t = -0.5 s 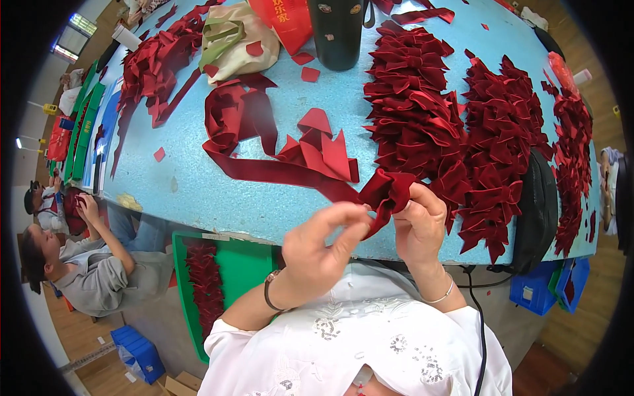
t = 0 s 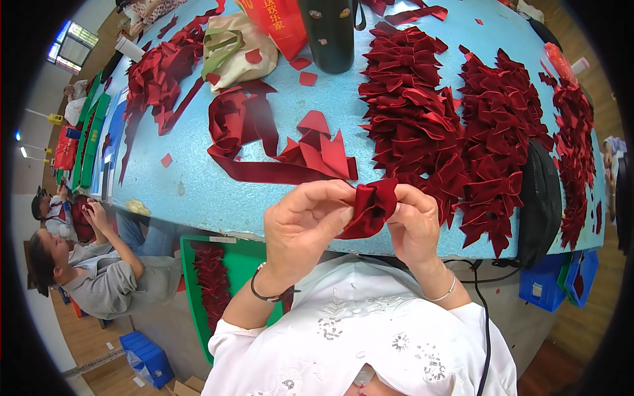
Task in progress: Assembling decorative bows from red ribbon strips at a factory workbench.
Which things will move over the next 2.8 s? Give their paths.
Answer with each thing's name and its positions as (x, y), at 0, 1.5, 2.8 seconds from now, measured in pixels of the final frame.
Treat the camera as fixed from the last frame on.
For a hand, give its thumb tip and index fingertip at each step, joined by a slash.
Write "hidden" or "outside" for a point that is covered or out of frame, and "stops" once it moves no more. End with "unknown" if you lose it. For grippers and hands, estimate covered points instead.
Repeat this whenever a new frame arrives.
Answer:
dark red velvet ribbon with bow loops: (371, 206) (377, 207) (368, 226)
left hand: (349, 216)/(344, 191) (359, 219)/(367, 185) (339, 228)/(363, 212)
right hand: (396, 208)/(376, 193) (391, 207)/(378, 195) (386, 223)/(381, 210)

